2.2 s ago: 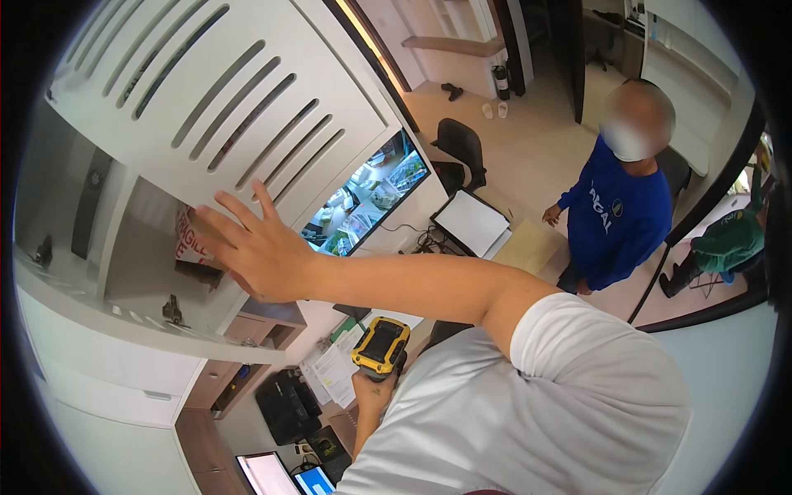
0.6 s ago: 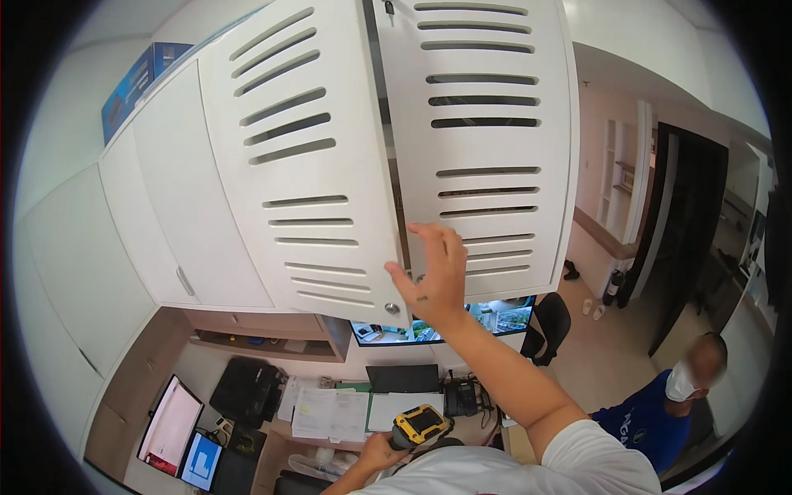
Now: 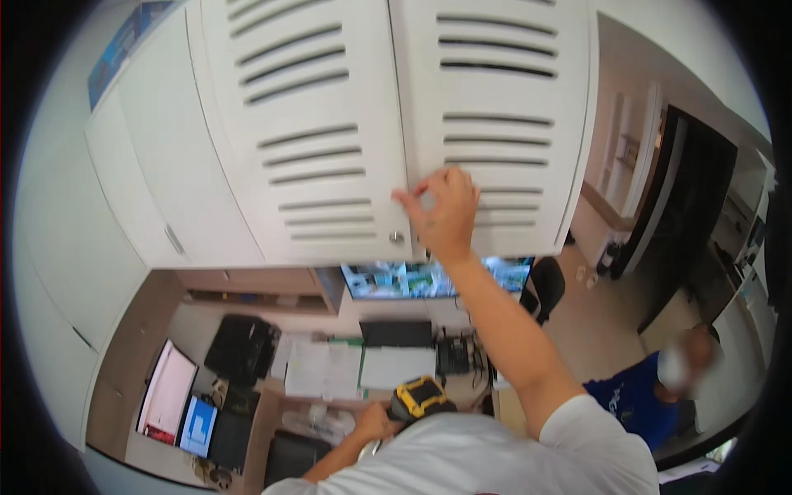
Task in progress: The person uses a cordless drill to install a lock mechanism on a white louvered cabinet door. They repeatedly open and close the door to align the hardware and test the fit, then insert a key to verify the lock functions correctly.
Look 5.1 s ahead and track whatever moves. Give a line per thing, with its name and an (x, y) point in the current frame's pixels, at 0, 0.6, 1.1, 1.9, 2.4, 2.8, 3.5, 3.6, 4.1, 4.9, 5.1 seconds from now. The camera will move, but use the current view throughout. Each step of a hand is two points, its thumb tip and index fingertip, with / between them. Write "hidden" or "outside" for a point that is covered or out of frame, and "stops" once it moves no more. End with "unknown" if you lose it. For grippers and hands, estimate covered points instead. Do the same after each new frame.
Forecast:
yellow and black cordless drill: (418, 402) (416, 403) (413, 393) (408, 402) (395, 408) (371, 337) (369, 351) (384, 366) (389, 338) (453, 190) (447, 195)
white louvered cabinet door with one round lock: (303, 111) (322, 156) (322, 156) (320, 154) (199, 189) (259, 269) stops
white louvered cabinet door with two keyed locks: (497, 105) (497, 105) (497, 105) (497, 105) (497, 105) (497, 105) (502, 251) (564, 241) (613, 221) (628, 208) (628, 208)
left hand: (405, 425)/(397, 412) (400, 430)/(391, 420) (409, 412)/(403, 402) (403, 425)/(397, 415) (409, 408)/(402, 388) (390, 363)/(391, 351) (370, 362)/(362, 340) (379, 356)/(375, 347) (391, 328)/(382, 334) (465, 204)/(462, 193) (461, 204)/(458, 198)
right hand: (401, 197)/(423, 197) (446, 212)/(446, 201) outside (359, 174)/(412, 133) (186, 313)/(160, 271) (338, 192)/(354, 170) (465, 221)/(456, 207) (548, 258)/(546, 252) (635, 321)/(648, 294) (540, 299)/(561, 260) (487, 237)/(487, 222)

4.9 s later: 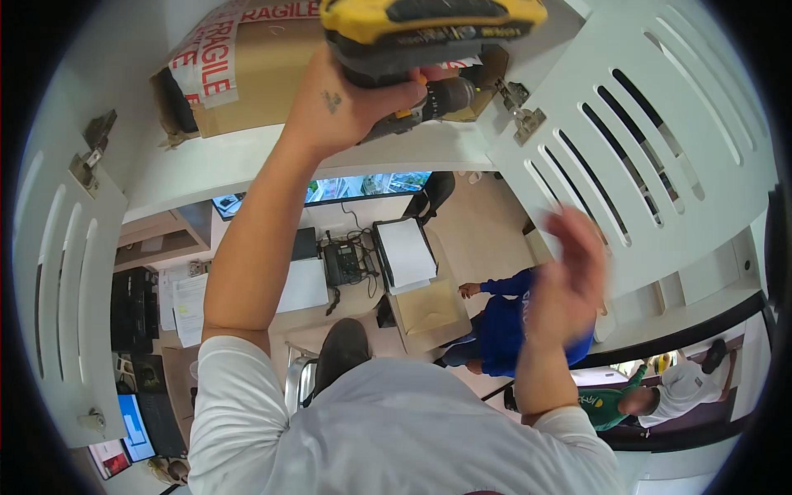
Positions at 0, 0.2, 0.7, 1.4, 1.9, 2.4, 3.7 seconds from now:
yellow and black cordless drill: (402, 68) (385, 75) (406, 81) (425, 63) (454, 51) (484, 51) (501, 64)
left hand: (423, 94)/(417, 75) (425, 95)/(417, 84) (426, 101)/(423, 90) (443, 79)/(444, 72) (459, 75)/(452, 67) (466, 87)/(457, 67) (466, 96)/(463, 65)
right hand: (539, 264)/(569, 212) (439, 147)/(430, 121) (448, 137)/(427, 116) (452, 120)/(430, 117) (469, 114)/(455, 110) (465, 109)/(456, 104) (467, 173)/(466, 154)

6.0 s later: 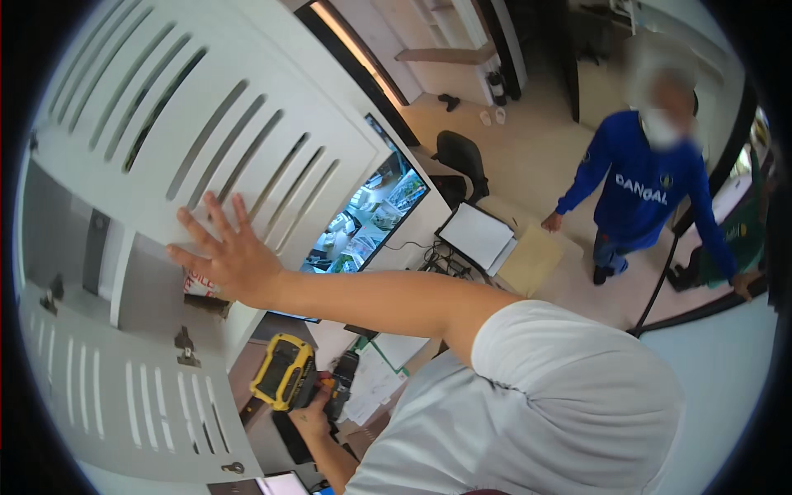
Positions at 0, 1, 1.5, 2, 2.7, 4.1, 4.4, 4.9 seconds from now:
yellow and black cordless drill: (303, 381) (232, 169) (250, 146) (251, 151) (258, 158) (367, 391) (381, 387) (381, 387)
white louvered cabinet door with two keyed locks: (204, 130) (399, 35) (411, 32) (412, 31) (421, 27) (209, 160) (212, 147) (180, 129)
left hand: (328, 391)/(317, 382) (251, 186)/(247, 177) (268, 168)/(263, 159) (271, 177)/(264, 166) (274, 187)/(263, 170) (382, 407)/(380, 400) (396, 404)/(395, 400) (396, 399)/(394, 401)
right hand: (208, 268)/(169, 247) (444, 216)/(513, 41) (456, 208)/(536, 42) (455, 209)/(534, 41) (469, 203)/(533, 30) (226, 273)/(176, 261) (215, 268)/(182, 247) (219, 310)/(175, 272)

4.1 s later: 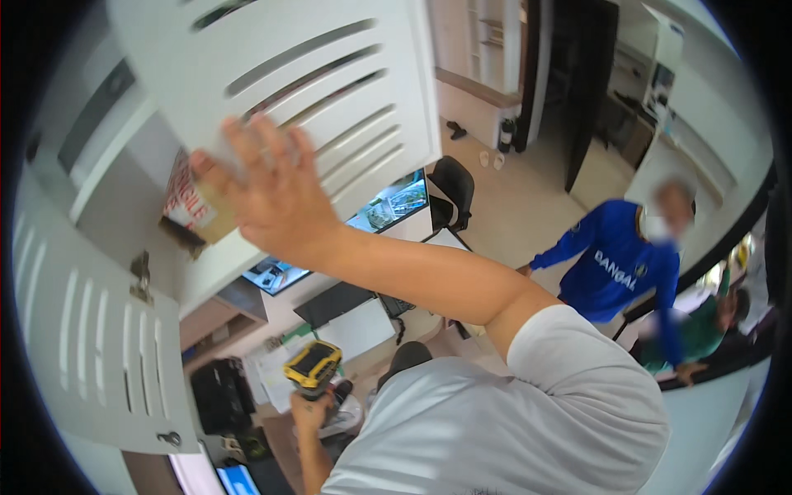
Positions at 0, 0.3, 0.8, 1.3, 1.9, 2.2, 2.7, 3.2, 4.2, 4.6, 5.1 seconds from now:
yellow and black cordless drill: (317, 377) (328, 377) (324, 377) (318, 405) (335, 384) (346, 374) (346, 380) (346, 380) (352, 373) stops
white louvered cabinet door with one round lock: (93, 322) (93, 322) (93, 322) (61, 326) (89, 256) (124, 230) (148, 229) (145, 221) stops
white louvered cabinet door with two keyed locks: (297, 68) (303, 59) (285, 19) (308, 102) stops
left hand: (329, 398)/(328, 390) (339, 399)/(339, 394) (337, 394)/(333, 394) (338, 408)/(334, 406) (346, 404)/(342, 401) (355, 395)/(348, 391) (357, 401)/(350, 398) (357, 400)/(346, 398) (361, 396)/(351, 393) stops
right hand: (244, 197)/(202, 155) (230, 187)/(208, 146) (212, 236)/(187, 170) (133, 467)/(111, 449) (188, 324)/(130, 261) (214, 220)/(198, 159) (223, 179)/(214, 137) (244, 183)/(239, 147) (331, 165)/(330, 149) (310, 189)/(304, 174) (134, 88)/(134, 55)

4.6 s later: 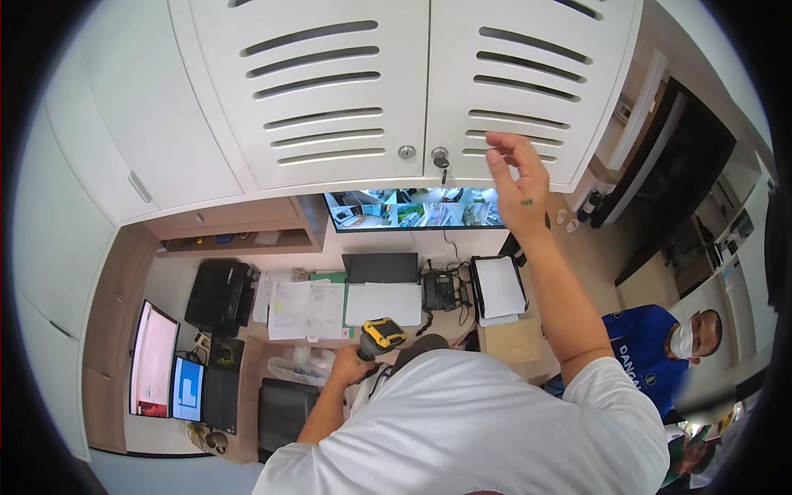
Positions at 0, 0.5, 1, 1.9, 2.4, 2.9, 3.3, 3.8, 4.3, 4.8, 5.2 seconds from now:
yellow and black cordless drill: (379, 340) (379, 336) (378, 337) (377, 340) (379, 337) (380, 332) (381, 338) (383, 340) (378, 327) (478, 292) (523, 344)
left hand: (375, 365)/(368, 357) (377, 360)/(367, 352) (380, 363)/(370, 355) (377, 365)/(369, 358) (381, 360)/(370, 353) (382, 359)/(373, 350) (380, 366)/(373, 356) (383, 365)/(372, 356) (383, 351)/(375, 344) (485, 323)/(476, 304) (395, 216)/(379, 188)
right hand: (490, 153)/(489, 138) outside (462, 38)/(467, 35) unknown

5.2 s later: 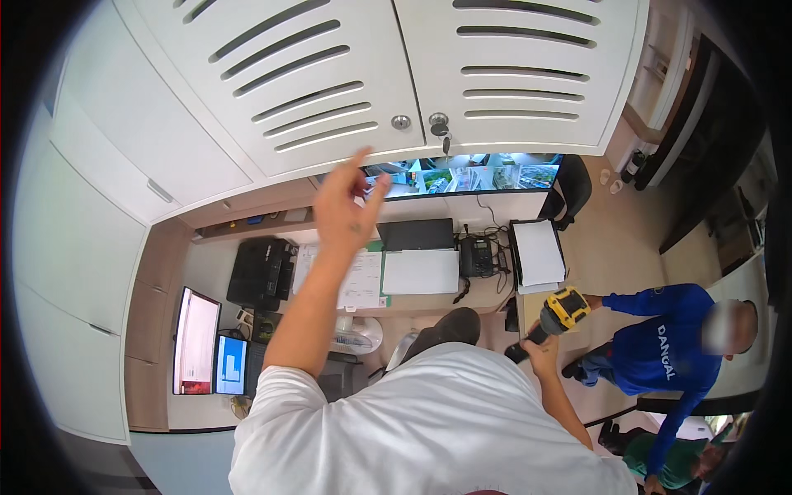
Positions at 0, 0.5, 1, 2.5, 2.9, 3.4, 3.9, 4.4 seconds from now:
yellow and black cordless drill: (553, 319) (589, 358) (609, 348) (591, 360) hidden hidden hidden hidden
white louvered cabinet door with one round lock: (291, 68) (275, 49) (188, 179) (141, 135) stops
white louvered cabinet door with two keyed locks: (522, 49) (522, 49) (522, 49) (522, 49) outside outside hidden hidden
left hand: (398, 190)/(379, 161) (375, 168)/(343, 131) (300, 247)/(266, 217) (412, 96)/(418, 90) (442, 116)/(448, 111) (428, 112)/(439, 115) (411, 104)/(431, 119) (421, 117)/(430, 135)
right hand: (523, 340)/(533, 331) (570, 357)/(575, 356) (603, 339)/(599, 340) (619, 330)/(605, 330) (538, 289)/(538, 296) unknown

